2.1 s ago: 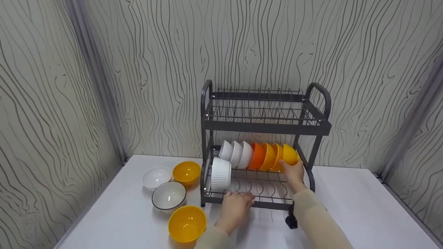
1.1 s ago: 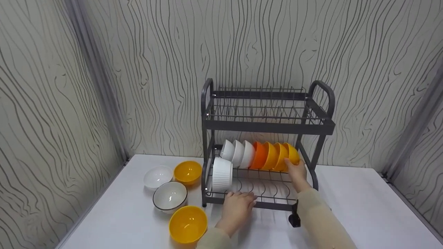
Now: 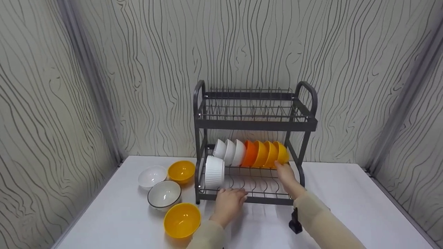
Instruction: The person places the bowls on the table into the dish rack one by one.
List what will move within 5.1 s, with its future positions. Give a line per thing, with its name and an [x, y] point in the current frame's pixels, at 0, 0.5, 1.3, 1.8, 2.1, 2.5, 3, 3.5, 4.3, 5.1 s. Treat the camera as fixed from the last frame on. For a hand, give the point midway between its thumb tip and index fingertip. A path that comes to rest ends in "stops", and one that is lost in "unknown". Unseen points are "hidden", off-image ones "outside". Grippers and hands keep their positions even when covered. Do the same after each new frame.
yellow bowl: [182, 221] [182, 221] [182, 221] [182, 221] [180, 218] [180, 220] [184, 224] [202, 222] [233, 209] [247, 187]
left hand: [251, 200] [251, 201] [249, 205] [216, 225] [203, 235] outside outside [219, 247] [253, 235] [231, 211]
right hand: [282, 166] [276, 190] [271, 205] [271, 206] [271, 206] [271, 206] [271, 207] [266, 204] [250, 213] [261, 190]

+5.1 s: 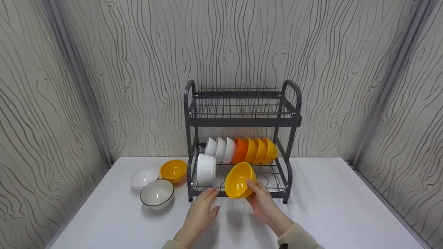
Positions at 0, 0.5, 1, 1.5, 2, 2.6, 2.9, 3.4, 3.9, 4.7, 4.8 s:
yellow bowl: [241, 181] [235, 171] [229, 170] [224, 169] stops
left hand: [225, 205] [220, 202] [220, 203] [220, 203] [220, 203] [220, 203] [220, 203] [220, 203] [220, 203] [213, 201] [204, 196]
right hand: [253, 184] [244, 174] [237, 173] [230, 173] [227, 174] [227, 174] [228, 173] [238, 170] [250, 180] [255, 189] [255, 190]

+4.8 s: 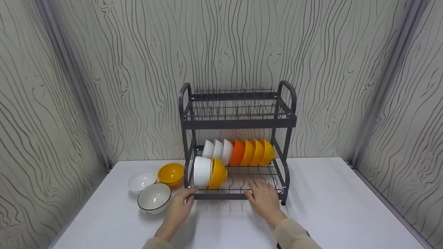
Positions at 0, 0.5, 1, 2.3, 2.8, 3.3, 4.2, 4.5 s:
yellow bowl: [171, 174] [171, 174] [171, 172] [172, 170] [169, 167] [167, 165] [164, 168] [168, 164]
left hand: [201, 199] [181, 182] [183, 185] [185, 190] [182, 186] [181, 184] [179, 187] [183, 184]
right hand: [252, 192] [252, 192] [250, 193] [251, 195] [252, 195] [252, 195] [252, 194] [255, 183]

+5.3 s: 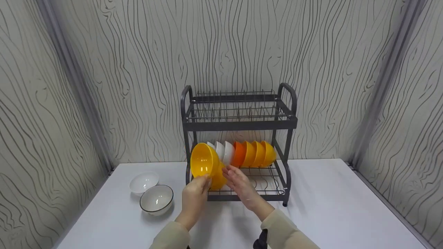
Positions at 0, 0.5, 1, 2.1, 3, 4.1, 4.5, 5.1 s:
yellow bowl: [205, 161] [223, 166] [230, 170] [243, 169] [234, 173] stops
left hand: [215, 185] [232, 191] [239, 195] [217, 202] stops
right hand: [234, 174] [238, 170] [242, 174] [252, 172] [239, 174] [236, 177] [236, 177] [251, 183]

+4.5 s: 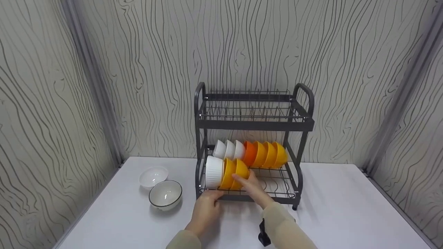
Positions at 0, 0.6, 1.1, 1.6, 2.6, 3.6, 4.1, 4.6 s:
plain white bowl: [154, 177] [154, 177] [154, 177] [154, 177] [154, 177] [153, 177] [144, 180] [139, 182]
left hand: [225, 202] [225, 201] [225, 201] [219, 202] [149, 195] [152, 198] [150, 203] [145, 198]
right hand: [245, 177] [261, 185] [265, 194] [266, 196] stops

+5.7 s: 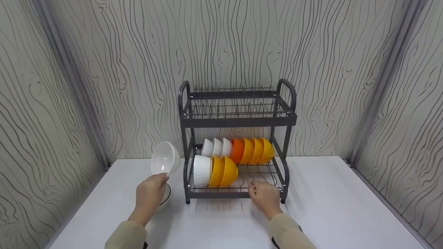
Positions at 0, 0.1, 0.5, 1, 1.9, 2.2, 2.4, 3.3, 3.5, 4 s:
plain white bowl: [165, 160] [173, 158] [212, 155] [239, 165] [249, 169] [244, 171] [243, 171] stops
left hand: [174, 182] [181, 182] [219, 180] [245, 191] [231, 200] stops
right hand: [255, 190] [256, 187] [256, 170] [250, 166] [256, 170] [251, 171] stops

